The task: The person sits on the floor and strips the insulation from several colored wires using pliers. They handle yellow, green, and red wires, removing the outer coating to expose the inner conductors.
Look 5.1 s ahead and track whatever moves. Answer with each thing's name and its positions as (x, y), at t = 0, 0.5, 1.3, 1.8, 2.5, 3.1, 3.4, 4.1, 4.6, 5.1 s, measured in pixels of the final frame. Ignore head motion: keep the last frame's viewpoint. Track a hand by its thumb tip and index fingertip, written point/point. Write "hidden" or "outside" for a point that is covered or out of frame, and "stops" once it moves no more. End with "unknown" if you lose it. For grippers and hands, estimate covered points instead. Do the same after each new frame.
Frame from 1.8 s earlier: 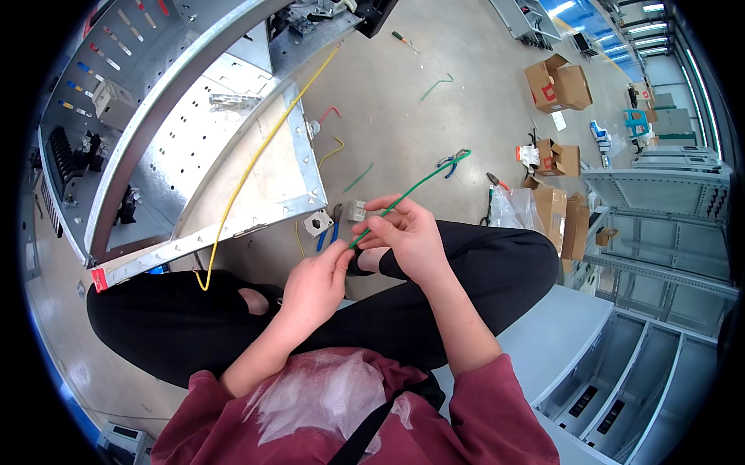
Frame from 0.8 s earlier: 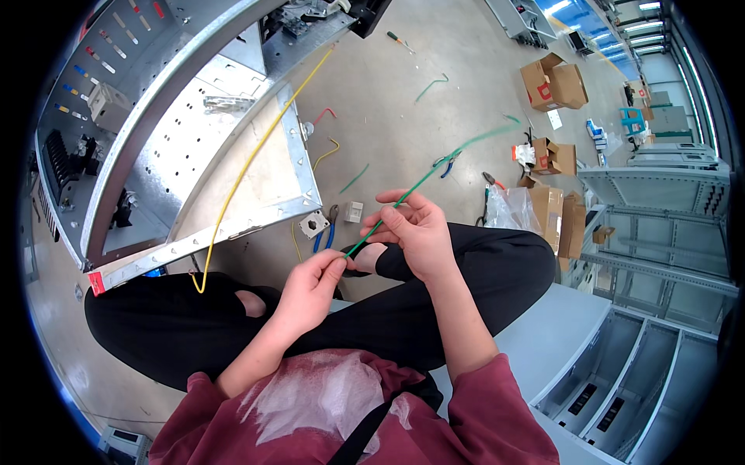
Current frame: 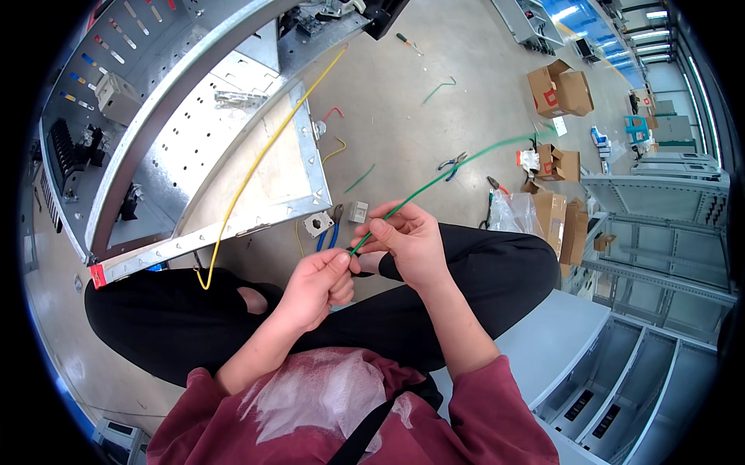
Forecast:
long green wire: (440, 178) (427, 174) (438, 168) (446, 196) (440, 191) (443, 191) (444, 191) (431, 190) (442, 185) (438, 193)
left hand: (343, 254)/(355, 272) (339, 252)/(354, 273) (334, 248)/(339, 263) (347, 266)/(341, 277) (348, 263)/(352, 270) (345, 257)/(345, 265) (347, 261)/(348, 268) (344, 262)/(350, 263) (346, 266)/(352, 264) (343, 264)/(350, 282)
right hand: (375, 219)/(370, 212) (385, 212)/(375, 209) (352, 241)/(353, 226) (453, 191)/(447, 179) (425, 199)/(413, 196) (402, 209)/(401, 192) (412, 206)/(404, 192) (403, 209)/(398, 199) (400, 211)/(399, 196) (429, 200)/(427, 182)

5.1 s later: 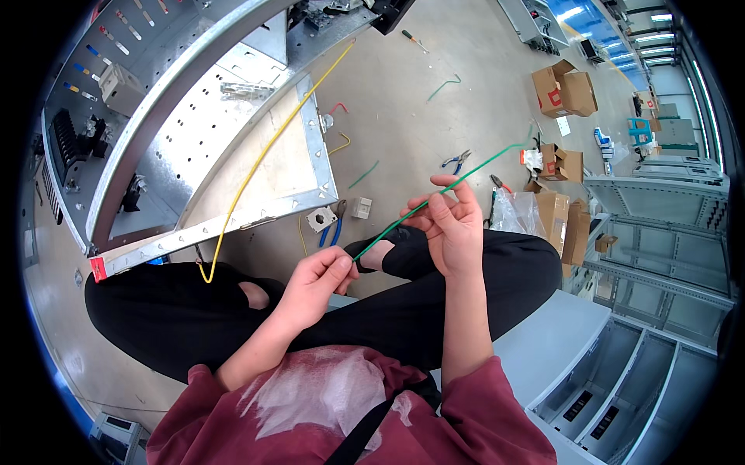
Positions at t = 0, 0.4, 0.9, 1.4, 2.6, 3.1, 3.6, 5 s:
long green wire: (445, 189) (417, 176) (434, 188) (434, 185) (466, 208) (433, 189) (428, 189) (454, 209)
left hand: (348, 259)/(355, 277) (350, 255)/(345, 280) (355, 263)/(339, 284) (354, 264)/(354, 286) (357, 283)/(350, 295) (355, 267)/(363, 270) (357, 266)/(363, 274) (355, 263)/(354, 276)
right hand: (436, 196)/(434, 178) (372, 227)/(371, 206) (411, 207)/(413, 181) (418, 202)/(417, 182) (501, 192)/(497, 181) (416, 204)/(407, 198) (419, 197)/(410, 190) (497, 185)/(486, 182)

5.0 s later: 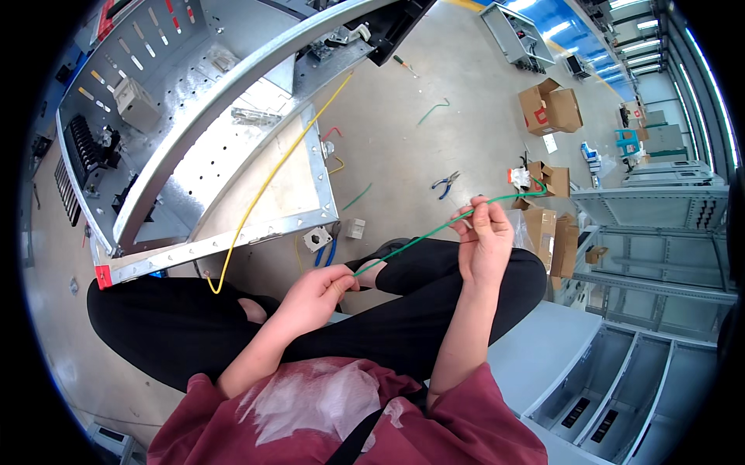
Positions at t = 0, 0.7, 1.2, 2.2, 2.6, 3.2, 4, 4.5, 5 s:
long green wire: (442, 227) (437, 207) (429, 195) (435, 213) (405, 209) (404, 207) (403, 209) (408, 209) (410, 222)
left hand: (352, 278)/(351, 290) (346, 276)/(349, 289) (343, 271)/(350, 282) (336, 273)/(339, 277) (346, 270)/(351, 277) (342, 267)/(342, 272) (341, 268)/(342, 274) (343, 274)/(346, 275) (338, 275)/(339, 265)
right hand: (481, 204)/(471, 200) (422, 216)/(408, 218) (380, 230)/(376, 223) (463, 196)/(457, 183) (395, 223)/(386, 209) (394, 213)/(377, 216) (358, 241)/(354, 234) (395, 216)/(384, 208) (418, 209)/(407, 200)

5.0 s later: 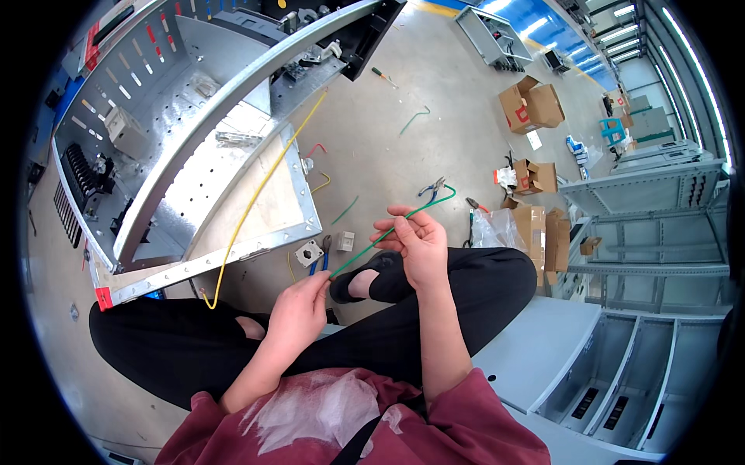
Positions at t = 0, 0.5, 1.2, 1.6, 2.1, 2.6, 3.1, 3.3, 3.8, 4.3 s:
long green wire: (393, 229) (405, 223) (411, 220) (415, 217) (414, 215) (422, 212) (415, 218) (415, 224) (394, 231) (396, 232)
left hand: (328, 285)/(329, 276) (327, 284)/(324, 283) (330, 285)/(326, 283) (332, 284)/(331, 290) (331, 283)/(330, 292) (327, 281)/(332, 296) (328, 285)/(330, 293) (326, 281)/(327, 279) (337, 285)/(336, 288) (335, 281)/(338, 282)
right hand: (400, 216)/(390, 208) (412, 211)/(405, 205) (404, 214)/(387, 221) (399, 216)/(384, 223) (403, 217)/(377, 230) (370, 233)/(358, 234) (418, 208)/(392, 210) (450, 203)/(430, 193) (389, 226)/(373, 228) (407, 216)/(390, 214)

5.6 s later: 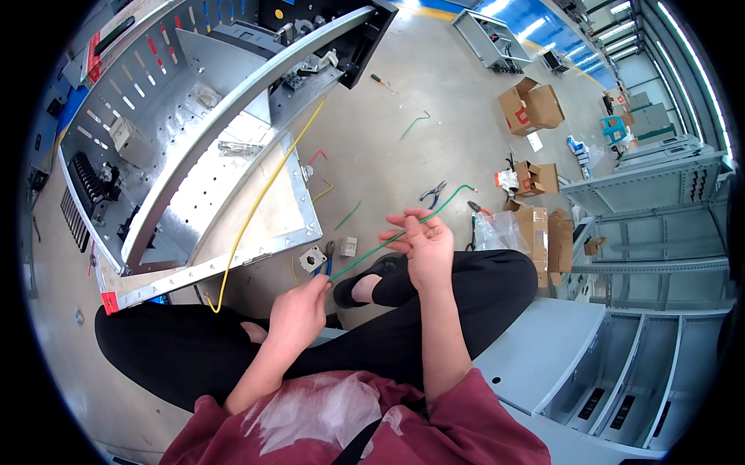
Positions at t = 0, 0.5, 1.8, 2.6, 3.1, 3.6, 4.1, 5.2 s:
long green wire: (403, 234) (431, 231) (352, 146) stops
long yellow wire: (258, 200) (258, 200) (258, 200) (258, 200) (258, 200) (258, 200) (258, 200) (302, 201)
short yellow wire: (318, 196) (318, 196) (318, 196) (318, 196) (317, 201) (338, 176) (330, 161) (315, 196)
left hand: (328, 289)/(323, 290) (327, 294)/(329, 290) (327, 327)/(317, 319) (345, 326)/(336, 330) (339, 312)/(331, 319) (351, 307)/(345, 312) (359, 304)/(353, 308) (384, 281)/(377, 283)
right hand: (411, 214)/(404, 212) (458, 213)/(434, 210) (311, 275)/(317, 281) (309, 243)/(308, 243) (302, 217)/(309, 218) (326, 189)/(330, 192) (325, 170)/(321, 172) (348, 110)/(341, 119)

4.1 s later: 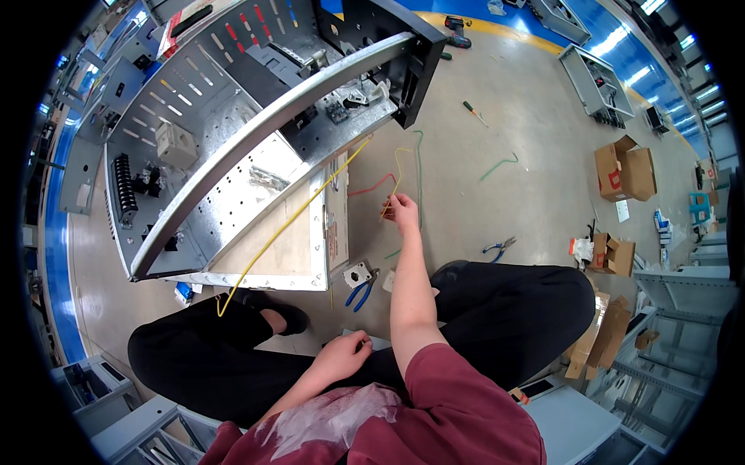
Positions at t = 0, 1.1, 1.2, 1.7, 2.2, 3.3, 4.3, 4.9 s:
long yellow wire: (289, 223) (332, 239) (354, 246) (454, 171) (432, 175) stops
short yellow wire: (393, 192) (373, 221) (373, 221) (373, 221) (373, 221) (373, 221) (374, 200) (390, 231)
red wire: (371, 189) (371, 189) (371, 189) (371, 189) (371, 189) (371, 189) (371, 189) (396, 194)
left hand: (371, 345)/(366, 344) (402, 334)/(397, 332) (402, 333)/(398, 331) (414, 338)/(409, 337) (415, 341)/(408, 340) (423, 345)/(416, 342) (420, 358)/(408, 359) (418, 347)/(410, 350)
right hand: (393, 195)/(388, 196) (409, 149)/(400, 157) (423, 149)/(414, 158) (453, 214)/(452, 211) (436, 216)/(431, 212) (429, 221)/(429, 220) (372, 216)/(374, 202) (396, 199)/(396, 193)

